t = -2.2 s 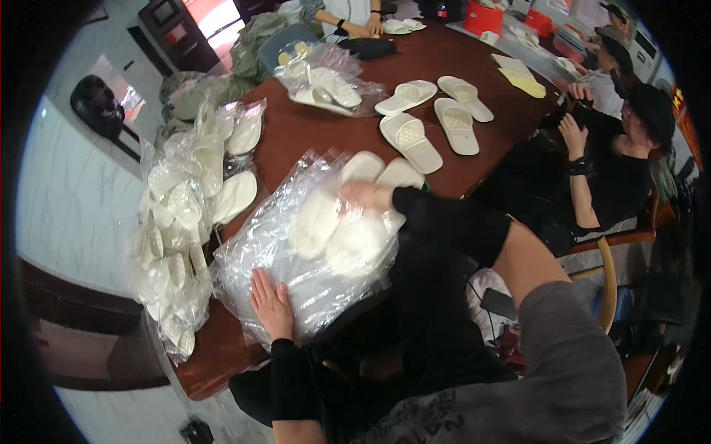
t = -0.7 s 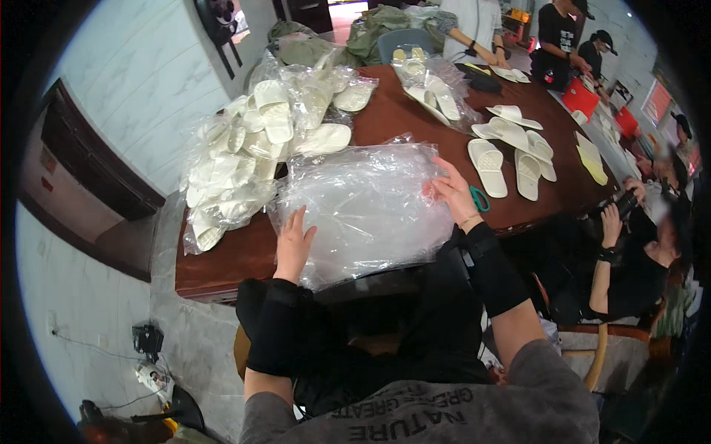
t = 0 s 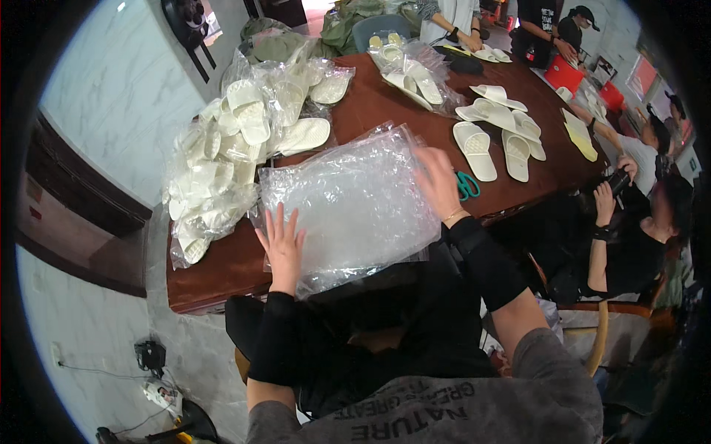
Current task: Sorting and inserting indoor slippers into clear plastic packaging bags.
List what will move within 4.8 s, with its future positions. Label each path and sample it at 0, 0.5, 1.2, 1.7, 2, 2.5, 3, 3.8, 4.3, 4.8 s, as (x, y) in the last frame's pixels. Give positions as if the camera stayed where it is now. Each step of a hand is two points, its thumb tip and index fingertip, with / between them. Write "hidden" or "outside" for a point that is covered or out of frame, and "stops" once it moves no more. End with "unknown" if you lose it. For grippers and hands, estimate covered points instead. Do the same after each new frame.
clear plastic bag with white label: hidden (202, 185) (199, 158) (312, 202) (334, 215) (370, 166) (371, 175) (355, 186) (359, 197) (359, 200)
left hand: (301, 231)/(297, 210) (302, 226)/(289, 205) (170, 126)/(164, 124) (352, 229)/(350, 185) (391, 286)/(414, 273) (300, 240)/(292, 227) (288, 203)/(299, 202) (278, 225)/(286, 222) (285, 238)/(273, 228) (315, 222)/(303, 202)
right hand: (418, 174)/(415, 153) (385, 254)/(362, 233) (379, 239)/(368, 221) (388, 196)/(382, 187) (383, 204)/(380, 198) (415, 177)/(412, 171) (437, 192)/(434, 186) (437, 194)/(438, 195) (436, 201)/(441, 187) (381, 213)/(376, 186)

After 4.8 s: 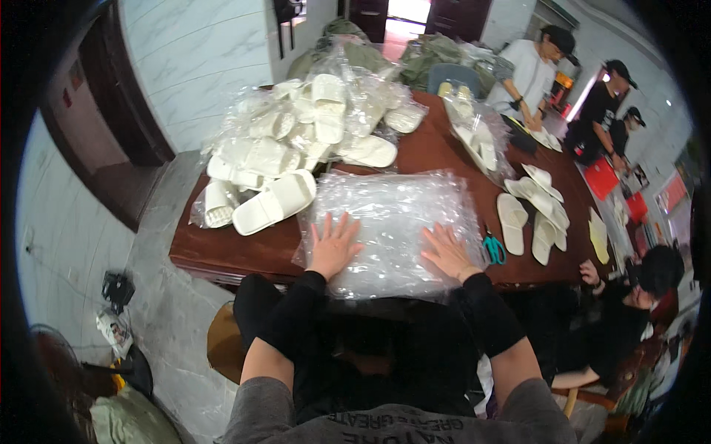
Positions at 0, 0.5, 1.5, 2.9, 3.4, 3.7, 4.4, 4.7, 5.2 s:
pair of white slippers: (274, 202) (271, 196) (523, 213) stops
pair of white slippers: (220, 202) (220, 202) (220, 202) (220, 202) (217, 203) (203, 222) (168, 195) (207, 160) (408, 229)
clear plastic bag: hidden (223, 206) (223, 206) (223, 206) (222, 207) (203, 225) (160, 201) (196, 165) (381, 229)
left hand: (359, 237)/(354, 215) (259, 179)/(256, 183) (355, 218)/(358, 199) (340, 234)/(334, 218) (237, 218)/(236, 214) (197, 243)/(192, 244) (142, 203)/(141, 204) (151, 155)/(152, 145) (318, 178)/(321, 174)
right hand: (423, 251)/(426, 225) (423, 250)/(424, 230) (442, 248)/(442, 231) (427, 276)/(417, 243) (422, 276)/(413, 243) unknown

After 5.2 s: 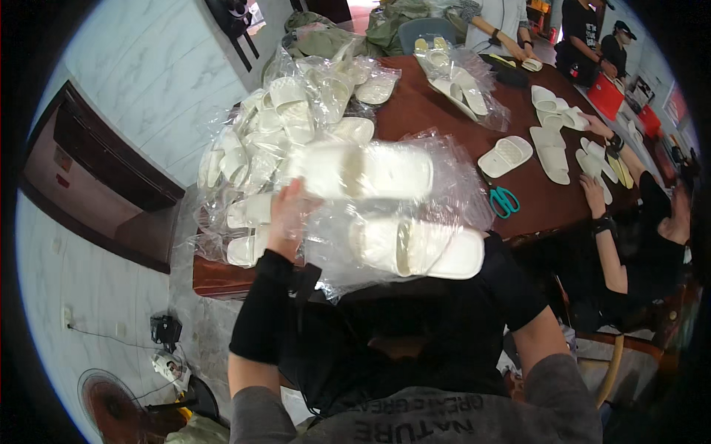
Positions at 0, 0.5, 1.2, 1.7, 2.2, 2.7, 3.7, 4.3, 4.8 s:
pair of white slippers: (389, 209) (393, 226) (399, 224) (416, 209) (538, 134) (524, 149) stops
clear plastic bag: (361, 216) (366, 225) (375, 228) (374, 221) (377, 215) (377, 215) (377, 215) (377, 215) hidden
pair of white slippers: (251, 229) (251, 229) (251, 229) (251, 229) (251, 229) (251, 229) (251, 229) (220, 238) (377, 206)
clear plastic bag: hidden (238, 232) (238, 232) (238, 232) (238, 232) (238, 232) (238, 232) (201, 229) (370, 211)
left hand: (288, 184)/(294, 178) (304, 225)/(297, 218) (340, 231)/(328, 214) (337, 230)/(324, 212) (336, 230)/(322, 212) (339, 227)/(329, 210) (314, 218)/(295, 200) (206, 244)/(212, 240) (307, 237)/(315, 223)
right hand: (428, 242)/(418, 217) (427, 242)/(414, 216) (448, 234)/(443, 225) (447, 203)/(450, 200) (555, 83)/(554, 79) (412, 237)/(415, 233) (430, 232)/(422, 210) (430, 232)/(422, 209) (431, 232)/(429, 213)

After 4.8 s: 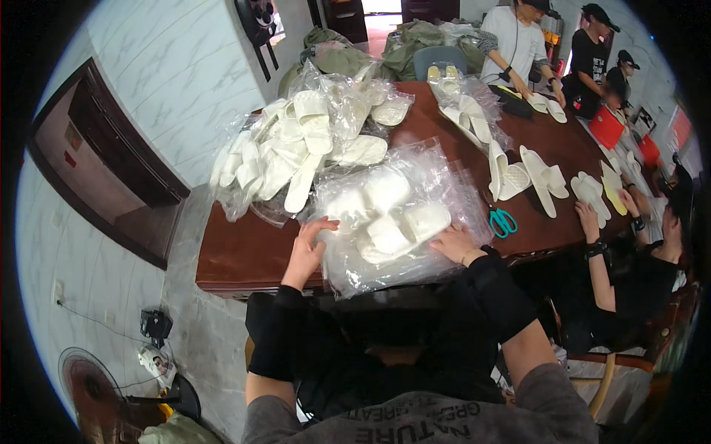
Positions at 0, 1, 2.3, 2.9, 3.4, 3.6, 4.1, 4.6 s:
pair of white slippers: (387, 213) (393, 222) (394, 225) (409, 213) (398, 220) (417, 214) (500, 165) (508, 177)
clear plastic bag: (378, 220) (394, 227) (386, 231) (387, 223) (390, 223) (385, 224) (394, 220) (394, 220)
left hand: (318, 240)/(327, 227) (336, 231)/(330, 220) (341, 240)/(331, 226) (346, 241)/(340, 227) (353, 239)/(348, 220) (352, 241)/(346, 223) (347, 239)/(337, 222) (348, 238)/(337, 222)
right hand: (430, 246)/(429, 229) (452, 204)/(452, 202) (420, 204)/(423, 194) (440, 199)/(448, 188) (431, 201)/(437, 195) (449, 198)/(455, 191) (537, 153)/(543, 150) (393, 233)/(381, 206)

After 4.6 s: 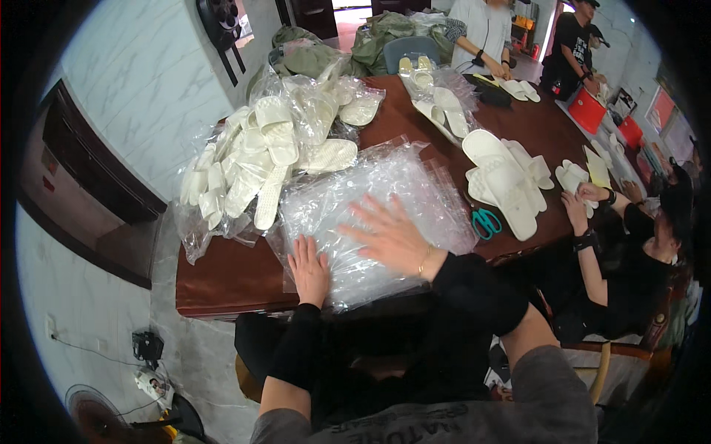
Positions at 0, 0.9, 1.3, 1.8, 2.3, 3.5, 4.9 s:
pair of white slippers: (522, 178) (522, 178) (522, 178) (508, 165) (520, 138) hidden hidden
pair of white slippers: (500, 181) (500, 181) (500, 181) (500, 181) (505, 140) hidden hidden
pair of white slippers: (443, 115) (443, 115) (443, 115) (443, 115) (443, 115) (325, 202) (343, 230)
clear plastic bag: (451, 111) (451, 111) (451, 111) (451, 111) (451, 111) (351, 209) (349, 234)
right hand: (370, 251)/(354, 223) (508, 194)/(518, 177) (502, 187)/(503, 181) (509, 176)/(502, 172) (492, 137)/(493, 131) (445, 199)/(433, 195) (387, 257)/(387, 238)

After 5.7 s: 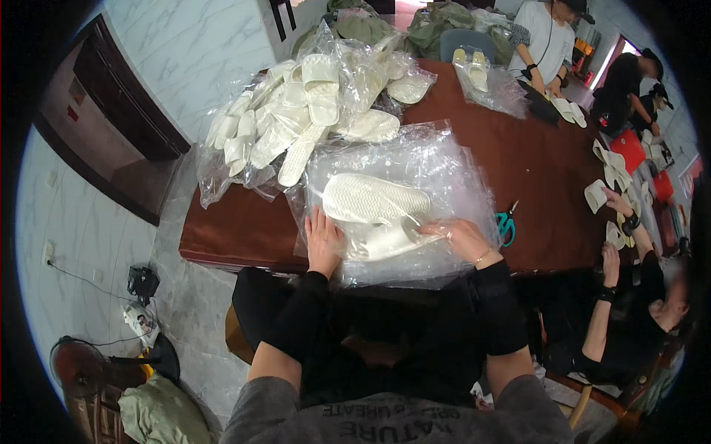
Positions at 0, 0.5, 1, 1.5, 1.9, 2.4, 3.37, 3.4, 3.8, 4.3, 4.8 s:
teal-handled scissors: (507, 226) (507, 226) (507, 226) (507, 226) (507, 226) (507, 226) (507, 226) (507, 226) (507, 226) (502, 224) (518, 170)
pair of white slippers: (378, 216) (372, 215) (377, 216) (382, 213) (382, 196) (390, 206) (452, 163) (472, 162) (407, 192) (560, 150) (560, 150)
clear plastic bag: (378, 216) (372, 221) (378, 218) (383, 216) (377, 215) (387, 215) (405, 213) stops
left hand: (339, 227)/(330, 208) (331, 225)/(329, 217) (342, 241)/(342, 220) (334, 237)/(334, 223) (321, 247)/(321, 241) (341, 228)/(336, 203) (364, 232)/(350, 206) (363, 232)/(348, 206) (355, 234)/(340, 209) stops
right hand: (437, 232)/(423, 224) (425, 232)/(415, 219) (416, 238)/(414, 191) (416, 222)/(419, 202) (425, 212)/(427, 194) (439, 208)/(443, 189) (467, 192)/(481, 187) (475, 190)/(489, 187) (444, 200)/(455, 189) (493, 216)/(497, 198) (495, 184)/(496, 166)

